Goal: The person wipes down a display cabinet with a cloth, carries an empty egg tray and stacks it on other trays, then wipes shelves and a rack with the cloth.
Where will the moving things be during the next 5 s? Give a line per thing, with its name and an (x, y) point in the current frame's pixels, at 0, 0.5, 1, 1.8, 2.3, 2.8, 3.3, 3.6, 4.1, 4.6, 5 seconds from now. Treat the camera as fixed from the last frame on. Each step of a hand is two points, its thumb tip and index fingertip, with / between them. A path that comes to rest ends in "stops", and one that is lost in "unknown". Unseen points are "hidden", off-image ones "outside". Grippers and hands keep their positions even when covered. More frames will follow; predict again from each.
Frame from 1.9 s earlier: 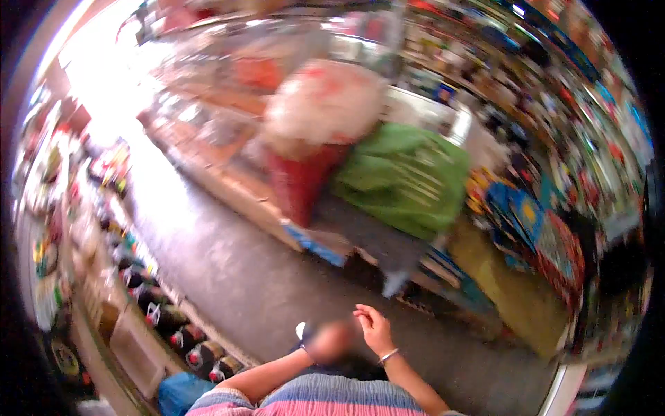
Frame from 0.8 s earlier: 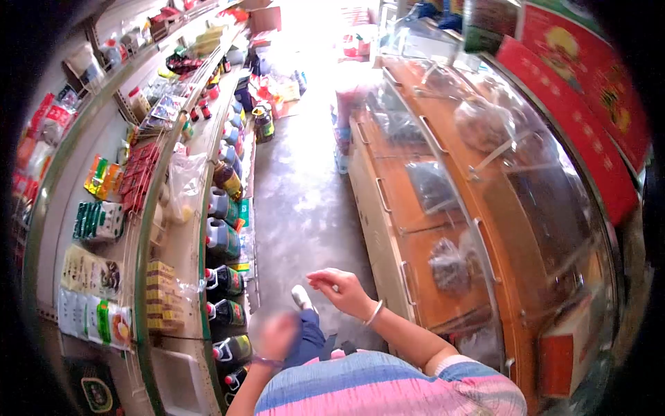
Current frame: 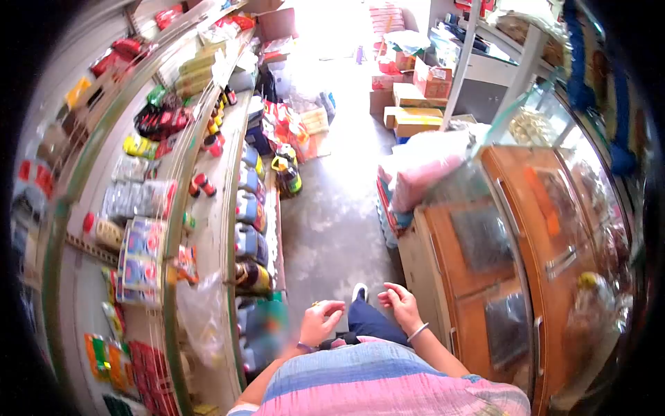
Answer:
grey cleaning cloth: hidden (461, 140) (461, 140) (461, 140) (463, 141) (473, 159) (505, 168) (511, 186) (480, 185) (440, 158) (501, 154)
left hand: (341, 312)/(343, 304) (308, 175)/(311, 173) (327, 89)/(330, 89) (413, 68)/(416, 69) (461, 74)/(463, 76) (492, 89)/(495, 91) (510, 93)/(512, 95) (514, 95)/(520, 96) (502, 105)/(508, 107) (494, 114)/(500, 122) (496, 106)/(500, 110)
right hand: (390, 291)/(383, 287) (323, 120)/(317, 121) (369, 93)/(366, 95) (445, 74)/(444, 75) (471, 107)/(478, 109) (485, 127)/(491, 130) (511, 136)/(518, 141) (520, 154)/(527, 162) (493, 151)/(498, 156) (463, 129)/(460, 131) (500, 123)/(504, 126)

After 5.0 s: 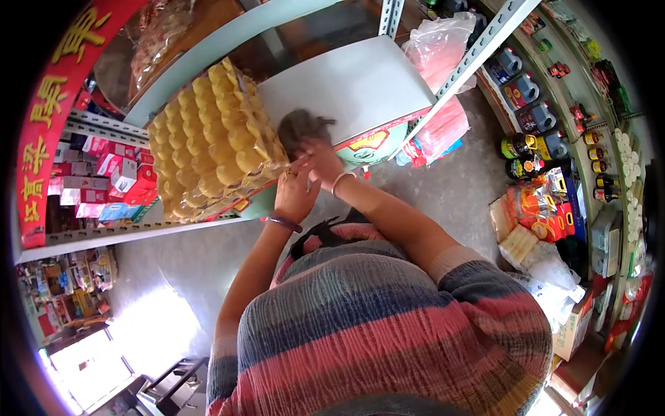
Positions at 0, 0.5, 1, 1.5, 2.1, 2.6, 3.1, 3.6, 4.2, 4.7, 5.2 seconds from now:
grey cleaning cloth: (303, 130) (391, 111) (352, 143) (455, 51) (278, 29) outside (111, 115) (44, 227) (214, 231) (119, 210) (136, 216)
left hand: (317, 183)/(312, 167) (287, 206)/(281, 194) (289, 208)/(284, 197) (283, 211)/(278, 201) (320, 188)/(318, 176) (307, 207)/(303, 200) (280, 233)/(280, 224) (267, 254)/(257, 247) (280, 277)/(270, 272) (244, 273)/(233, 264) (245, 278)/(240, 273)
right hand: (305, 163)/(299, 153) (392, 140)/(381, 127) (355, 166)/(342, 155) (501, 61)/(524, 27) (317, 12)/outside outside (79, 215)/(47, 198) (54, 278)/(46, 278) (206, 253)/(209, 251) (82, 246)/(82, 223) (93, 239)/(96, 229)

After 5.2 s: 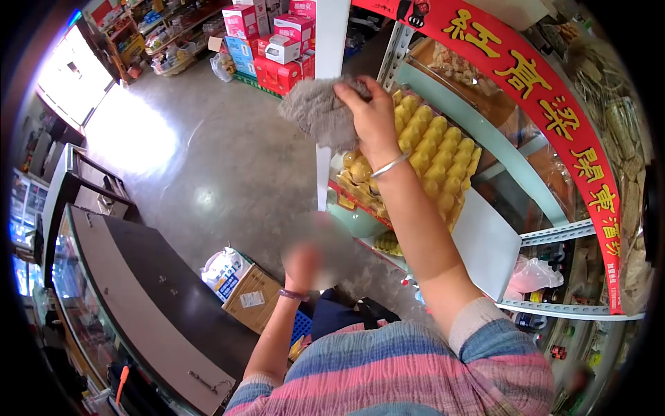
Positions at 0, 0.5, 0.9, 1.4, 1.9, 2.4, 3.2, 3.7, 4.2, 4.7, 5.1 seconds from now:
grey cleaning cloth: (322, 110) (332, 120) (330, 121) (333, 106) (314, 165) (300, 153) (314, 149) (299, 5) (296, 32) (308, 25) (307, 22)
left hand: (316, 257)/(317, 250) (319, 256)/(320, 248) (320, 259)/(320, 252) (320, 262)/(321, 254) (320, 260)/(321, 251) (307, 167)/(302, 153) (319, 149)/(319, 148) (347, 18)/(320, 20) (345, 31)/(321, 36) (346, 23)/(322, 30) (352, 20)/(325, 26)
right hand: (338, 84)/(342, 82) (338, 89)/(340, 81) (339, 91)/(340, 84) (339, 74)/(343, 67) (312, 162)/(329, 144) (315, 211)/(322, 180) (355, 251)/(359, 230) (354, 251)/(359, 226) (353, 249)/(356, 225) (354, 211)/(358, 180) (359, 214)/(365, 182)

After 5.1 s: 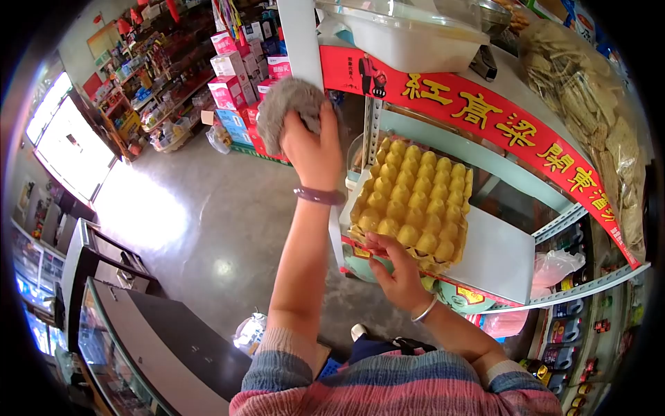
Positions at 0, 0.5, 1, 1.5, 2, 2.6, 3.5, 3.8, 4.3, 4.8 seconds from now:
grey cleaning cloth: (292, 109) (290, 105) (289, 96) (269, 42) (262, 27) outside (337, 258) (519, 313) (641, 274) hidden
left hand: (328, 101)/(308, 109) (325, 101)/(307, 107) (318, 88)/(305, 96) (304, 27)/(292, 33) (282, 2)/(280, 1) outside (346, 245)/(346, 243) (514, 307)/(520, 304) (610, 315)/(624, 302) unknown
right hand: (372, 262)/(371, 235) (373, 262)/(373, 236) (374, 264)/(375, 238) (380, 260)/(381, 234) (382, 259)/(382, 234) (381, 260)/(380, 236) (420, 294)/(427, 263) (507, 323)/(529, 299) unknown

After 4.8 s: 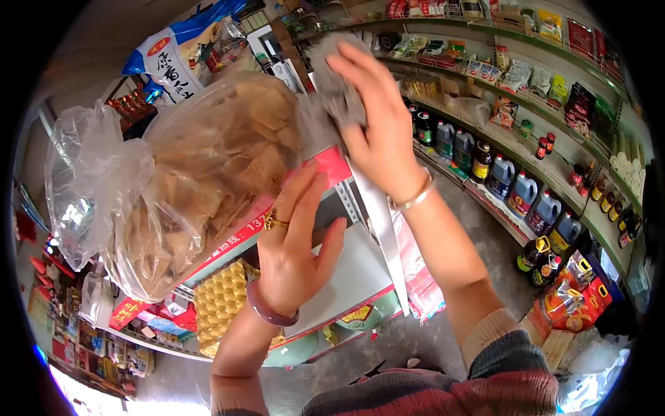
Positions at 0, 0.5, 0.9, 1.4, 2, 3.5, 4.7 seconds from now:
grey cleaning cloth: (332, 88) (347, 90) (347, 115) (340, 118) (367, 167) (410, 287) (399, 253)
left hand: (331, 220)/(324, 177) (323, 168)/(322, 126) (318, 170)/(314, 132) (310, 186)/(305, 147) (347, 128)/(339, 85) (377, 338)/(383, 329) (378, 321)/(381, 316)
right hand: (355, 118)/(335, 63) (350, 143)/(331, 84) (365, 150)/(350, 90) (347, 138)/(331, 93) (367, 190)/(369, 142) (403, 297)/(409, 282) (400, 275)/(405, 255)

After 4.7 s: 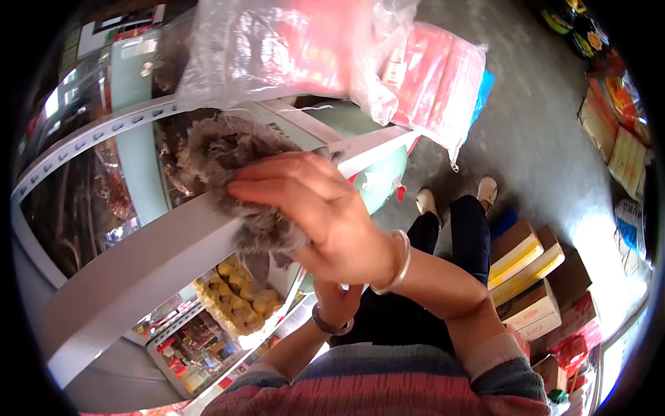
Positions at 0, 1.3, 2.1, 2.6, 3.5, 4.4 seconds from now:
grey cleaning cloth: (247, 182) (310, 124) (315, 124) (130, 107) (245, 95) hidden
left hand: (356, 270)/(355, 259) (260, 283)/(203, 270) (213, 227)/(201, 253) (208, 215)/(192, 251) (241, 225)/(230, 236) (211, 219)/(203, 227)
right hand: (305, 220)/(253, 187) (247, 131)/(241, 127) (303, 107)/(290, 130) (131, 104)/(119, 100) (228, 95)/(242, 99) unknown

